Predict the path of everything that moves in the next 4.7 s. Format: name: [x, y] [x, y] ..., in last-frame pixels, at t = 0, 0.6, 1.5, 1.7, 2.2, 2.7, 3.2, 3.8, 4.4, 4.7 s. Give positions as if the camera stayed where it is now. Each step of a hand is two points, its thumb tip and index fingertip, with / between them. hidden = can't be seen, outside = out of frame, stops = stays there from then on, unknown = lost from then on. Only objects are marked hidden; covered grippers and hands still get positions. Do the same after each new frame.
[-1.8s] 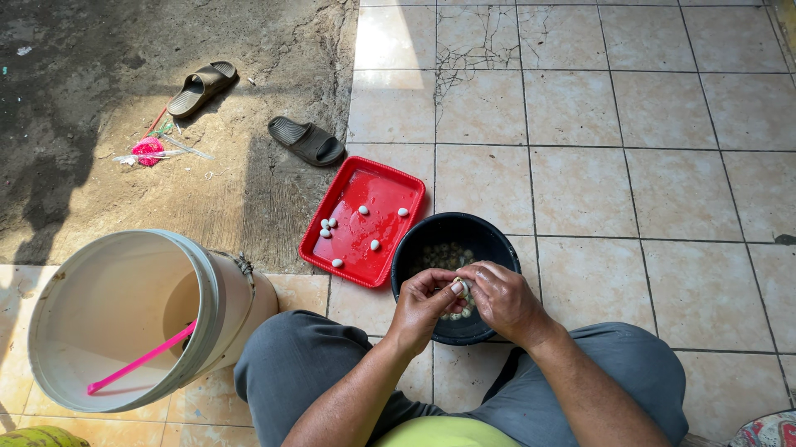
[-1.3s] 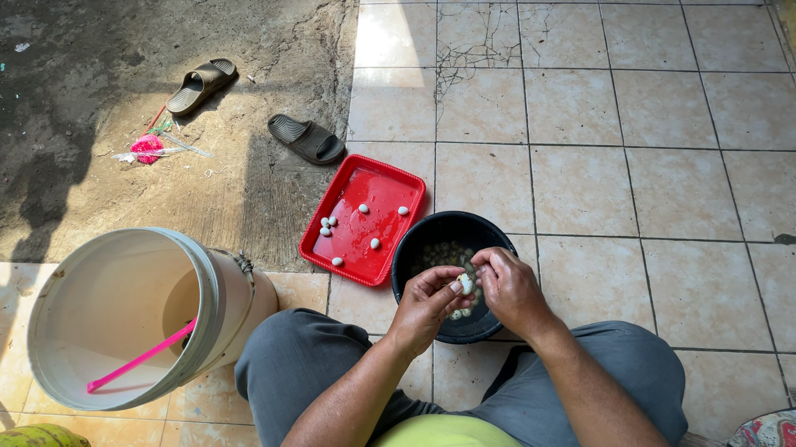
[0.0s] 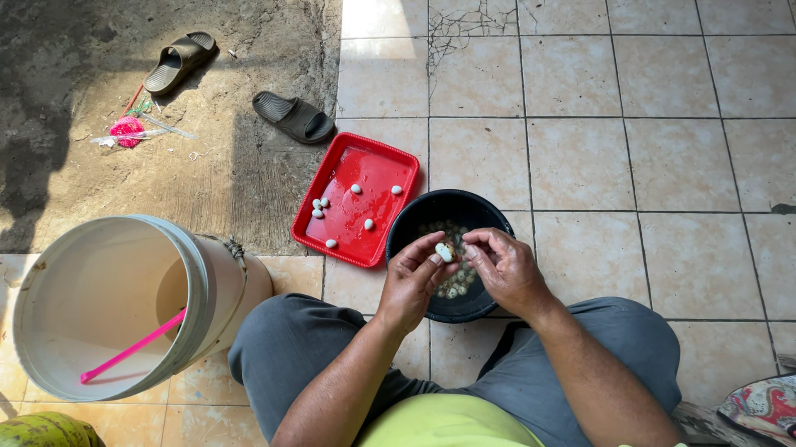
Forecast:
small quail egg: [444, 252] [455, 258] [456, 262] [458, 263] [455, 260] [455, 257] [455, 257] [456, 258] stops
left hand: [439, 255]/[444, 238] [454, 267]/[455, 250] [453, 264]/[456, 248] [461, 271]/[462, 253] [460, 268]/[459, 249] [457, 264]/[460, 245] [455, 260]/[460, 243] [456, 262]/[458, 248] stops

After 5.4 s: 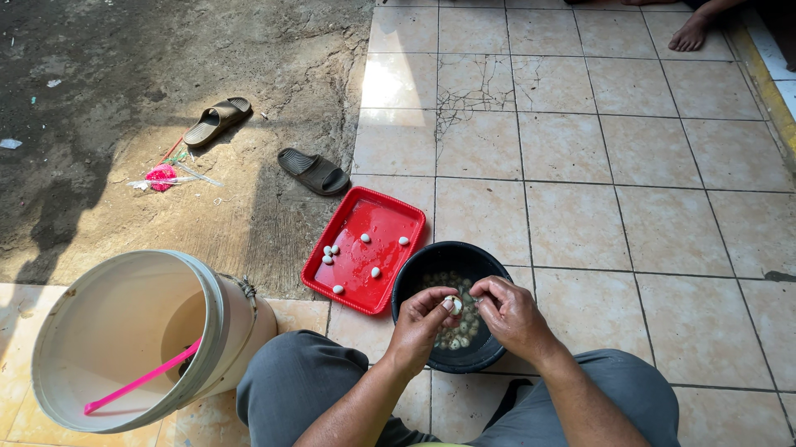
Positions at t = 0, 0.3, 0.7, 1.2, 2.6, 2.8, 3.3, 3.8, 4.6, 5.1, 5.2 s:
left hand: [451, 302]/[457, 293] [450, 301]/[450, 292] [457, 309]/[451, 295] [459, 312]/[452, 299] [456, 316]/[457, 296] [455, 316]/[456, 295] [463, 322]/[463, 299] [457, 318]/[461, 300] [461, 321]/[460, 299] stops
right hand: [479, 300]/[473, 293] [457, 307]/[454, 293] [462, 303]/[458, 295] [468, 302]/[462, 292] [468, 301]/[460, 298] [472, 302]/[466, 296] [469, 305]/[465, 299] [478, 297]/[471, 290] [474, 301]/[469, 292] [470, 311]/[466, 297] [471, 311]/[467, 297]

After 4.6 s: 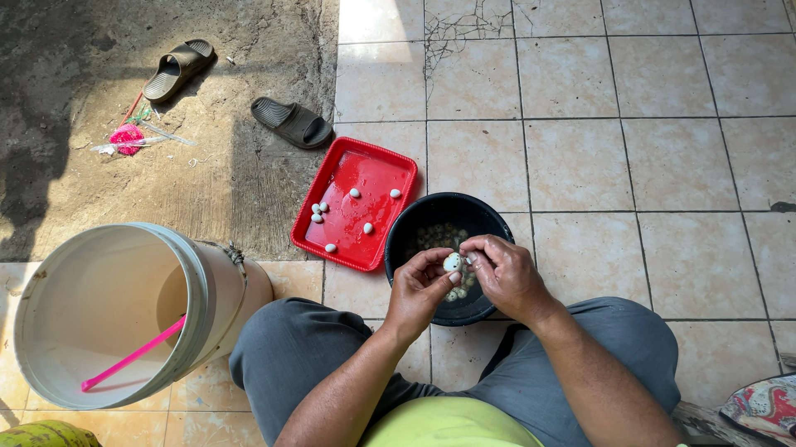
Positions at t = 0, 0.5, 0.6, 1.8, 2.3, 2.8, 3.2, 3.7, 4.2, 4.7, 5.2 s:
small quail egg: [451, 262] [454, 268] [455, 268] [458, 271] [459, 281] [450, 259] [452, 263] [455, 262] [459, 262] [451, 263] [443, 258]
left hand: [457, 275]/[456, 252] [459, 280]/[454, 258] [460, 281]/[455, 259] [453, 284]/[458, 263] [456, 288]/[465, 273] [451, 272]/[449, 254] [455, 273]/[451, 256] [461, 274]/[452, 257] [460, 274]/[459, 251] [454, 264]/[460, 257] [444, 258]/[447, 249]
right hand: [470, 255]/[464, 245] [466, 265]/[462, 250] [467, 265]/[463, 251] [469, 267]/[468, 254] [484, 256]/[476, 245] [463, 261]/[459, 254] [462, 260]/[454, 258] [466, 256]/[458, 246] [468, 252]/[464, 242] [469, 255]/[464, 247] [461, 266]/[458, 251]

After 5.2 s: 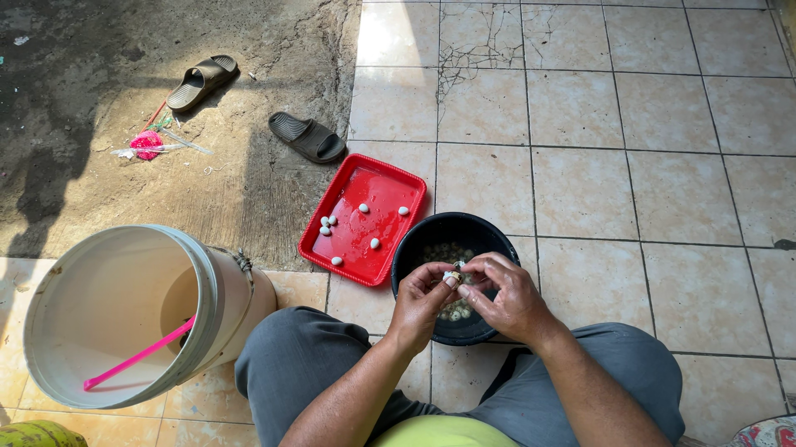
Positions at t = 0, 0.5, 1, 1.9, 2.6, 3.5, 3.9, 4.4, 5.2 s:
small quail egg: [451, 278] [453, 283] [453, 284] [456, 281] [455, 284] [460, 286] [453, 280] [457, 279] [457, 262]
left hand: [452, 278]/[455, 269] [454, 281]/[457, 274] [459, 284]/[454, 276] [450, 279]/[452, 271] [450, 277]/[453, 273] [456, 280]/[462, 277] [456, 281]/[454, 272] [456, 286]/[456, 261] [458, 259]/[453, 243]
right hand: [469, 286]/[466, 272] [463, 286]/[459, 279] [465, 287]/[461, 275] [463, 290]/[459, 273] [467, 285]/[461, 273] [470, 282]/[467, 271] [468, 283]/[464, 270] [493, 268]/[483, 265] [446, 263]/[439, 241]

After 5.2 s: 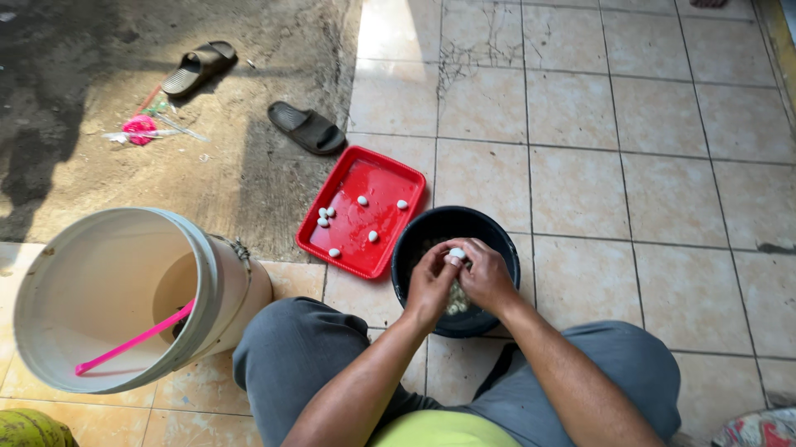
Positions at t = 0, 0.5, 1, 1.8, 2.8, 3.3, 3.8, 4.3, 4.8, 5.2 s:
small quail egg: [456, 255] [447, 245] [439, 237] [374, 211] stops
left hand: [462, 250]/[457, 234] [446, 276]/[446, 261] [446, 284]/[445, 281] [450, 272]/[444, 256] [486, 299]/[481, 285] [470, 288]/[467, 273] stops
right hand: [451, 252]/[445, 231] [439, 260]/[432, 250] [408, 222]/[410, 212] [434, 232]/[435, 220] [405, 272]/[387, 265] [392, 290]/[385, 270] [462, 246]/[432, 230] [406, 271]/[384, 265] [402, 279]/[382, 267] [437, 249]/[409, 240]

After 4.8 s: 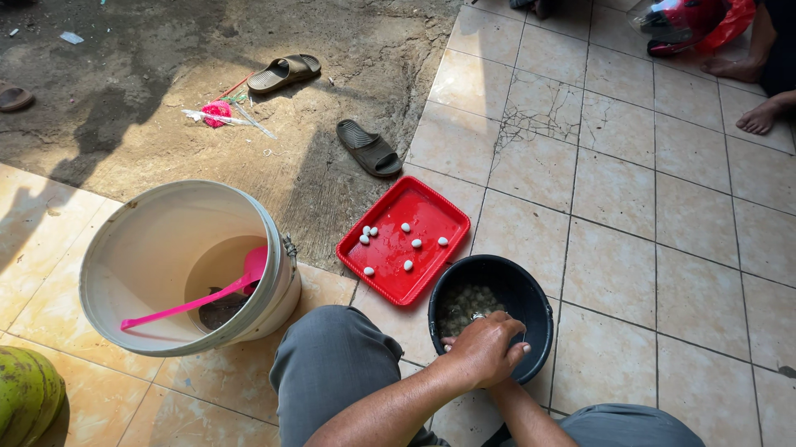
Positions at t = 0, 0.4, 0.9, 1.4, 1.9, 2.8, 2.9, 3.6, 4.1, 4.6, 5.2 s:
right hand: [456, 318]/[434, 301] [497, 297]/[466, 282] [436, 324]/[428, 313] [440, 323]/[430, 305] [483, 288]/[430, 295] [435, 314]/[445, 289] [443, 295]/[447, 268] [446, 269]/[452, 248] [445, 260]/[441, 243] [442, 262]/[443, 244] [440, 269]/[438, 252]

